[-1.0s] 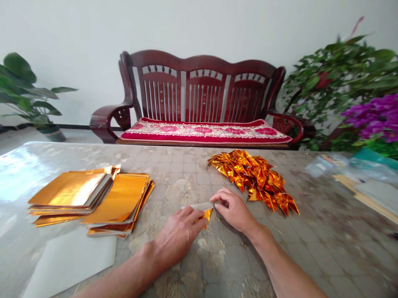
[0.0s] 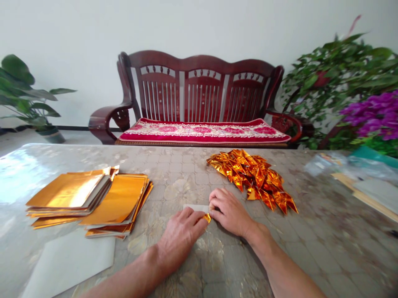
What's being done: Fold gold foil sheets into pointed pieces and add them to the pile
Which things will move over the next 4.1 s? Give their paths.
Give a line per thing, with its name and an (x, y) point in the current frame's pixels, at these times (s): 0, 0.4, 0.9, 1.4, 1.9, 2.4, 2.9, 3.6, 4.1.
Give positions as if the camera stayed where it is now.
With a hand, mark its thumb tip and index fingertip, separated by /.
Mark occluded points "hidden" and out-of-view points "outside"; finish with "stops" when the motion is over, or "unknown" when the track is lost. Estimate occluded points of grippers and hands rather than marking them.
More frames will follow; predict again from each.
left hand: (202, 230)/(207, 226) (202, 231)/(209, 223) (202, 232)/(208, 225) (205, 252)/(209, 224) (197, 239)/(206, 233) (198, 242)/(206, 235) (192, 214)/(196, 213) (192, 214)/(188, 220) (191, 221)/(189, 223)
right hand: (210, 209)/(213, 213) (214, 206)/(215, 211) (211, 211)/(213, 211) (210, 211)/(211, 204) (209, 212)/(208, 204) (207, 215)/(206, 204) (205, 211)/(208, 209) (207, 210)/(209, 214) (206, 212)/(208, 215)

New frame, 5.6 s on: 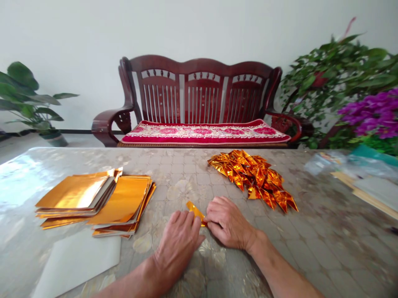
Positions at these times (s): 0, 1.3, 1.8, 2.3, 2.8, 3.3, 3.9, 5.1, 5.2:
partly folded gold foil sheet: (197, 213) (194, 203) (195, 207) (196, 207) (199, 209) (199, 211) (199, 213) (197, 207) (197, 207)
left hand: (198, 228)/(196, 227) (193, 216)/(194, 217) (194, 202)/(191, 217) (192, 203)/(186, 191) (197, 202)/(192, 198) (194, 204)/(193, 204) (197, 205)/(193, 209) (187, 198)/(186, 209) (187, 198)/(186, 209)
right hand: (209, 221)/(207, 226) (197, 217)/(196, 218) (202, 209)/(200, 204) (204, 205)/(200, 205) (202, 205)/(194, 200) (201, 205)/(195, 203) (199, 206)/(197, 208) (202, 205)/(201, 202) (203, 204)/(200, 202)

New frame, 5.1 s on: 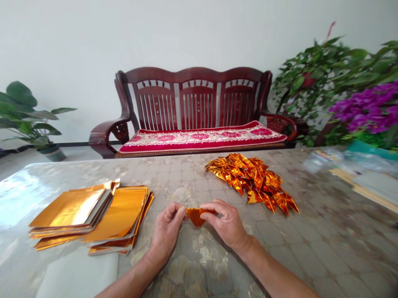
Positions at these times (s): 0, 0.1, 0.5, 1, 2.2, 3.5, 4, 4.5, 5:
partly folded gold foil sheet: (196, 215) (196, 215) (199, 221) (197, 217) (196, 226) (195, 226) (196, 220) stops
left hand: (185, 207)/(185, 218) (185, 206)/(185, 218) (197, 220)/(197, 216) (191, 213)/(192, 220) (197, 213)/(196, 221) (196, 213)/(197, 218) (200, 224)/(200, 212) (192, 212)/(199, 210) (194, 214)/(200, 214)
right hand: (201, 213)/(199, 210) (201, 212)/(199, 210) (200, 216)/(198, 212) (203, 210)/(200, 201) (200, 211)/(201, 215) (201, 211)/(198, 217) (201, 207)/(202, 212) stops

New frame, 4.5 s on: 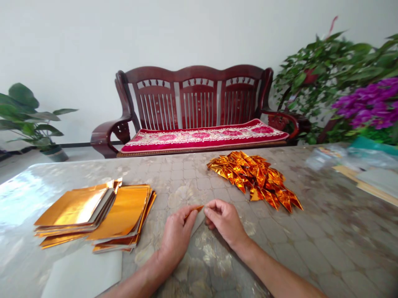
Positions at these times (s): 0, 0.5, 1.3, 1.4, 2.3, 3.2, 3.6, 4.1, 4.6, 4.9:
left hand: (195, 210)/(202, 208) (197, 212)/(203, 212) (197, 215)/(203, 211) (198, 216)/(203, 210) (196, 215)/(202, 202) (205, 221)/(205, 202) (198, 215)/(202, 211) (195, 211)/(198, 215) (194, 212)/(196, 206) (192, 214)/(198, 206)
right hand: (204, 209)/(205, 211) (205, 207)/(205, 210) (208, 209)/(207, 213) (206, 209)/(206, 214) (203, 204)/(204, 207) (201, 207)/(205, 210) (201, 209)/(203, 211) (204, 204)/(204, 206) (205, 204)/(207, 203) (200, 210)/(203, 208)

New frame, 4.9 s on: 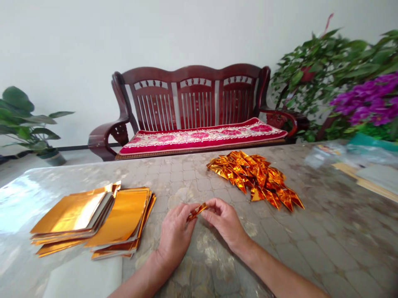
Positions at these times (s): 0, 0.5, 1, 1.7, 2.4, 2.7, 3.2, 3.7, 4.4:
partly folded gold foil sheet: (197, 212) (200, 214) (195, 212) (194, 209) (194, 209) (194, 209) (194, 209) (194, 208) (194, 205)
left hand: (192, 216)/(199, 208) (196, 215)/(194, 216) (188, 221)/(196, 219) (196, 224)/(198, 225) (196, 226)/(198, 229) (193, 226)/(198, 229) (193, 228)/(198, 232) (192, 229)/(197, 233) (194, 224)/(195, 232)
right hand: (201, 212)/(203, 209) (204, 214)/(207, 218) (203, 222)/(202, 226) (202, 224)/(200, 228) (203, 223)/(200, 225) (205, 226)/(200, 224) (204, 223)/(201, 223) (204, 222)/(200, 223) (204, 222)/(199, 220)

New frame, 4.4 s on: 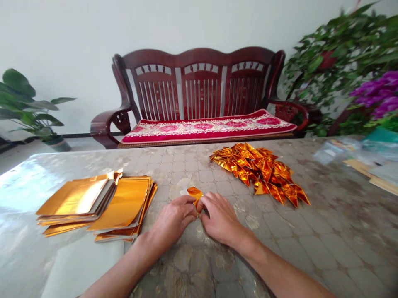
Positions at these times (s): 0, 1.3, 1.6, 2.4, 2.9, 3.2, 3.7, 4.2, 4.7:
partly folded gold foil sheet: (195, 195) (201, 197) (202, 198) (197, 195) (198, 193) (198, 193) (200, 185) (193, 185) (195, 190)
left hand: (196, 214)/(196, 222) (198, 202)/(198, 203) (199, 204)/(199, 203) (191, 204)/(193, 200) (198, 202)/(196, 205) (199, 199)/(196, 203) (191, 193)/(187, 181) (192, 187)/(193, 193) (196, 192)/(197, 194)
right hand: (205, 212)/(201, 210) (210, 208)/(203, 202) (210, 208)/(205, 207) (204, 209)/(205, 212) (204, 209)/(205, 209) (206, 202)/(206, 207) (213, 189)/(211, 193) (210, 192)/(206, 188) (209, 194)/(205, 189)

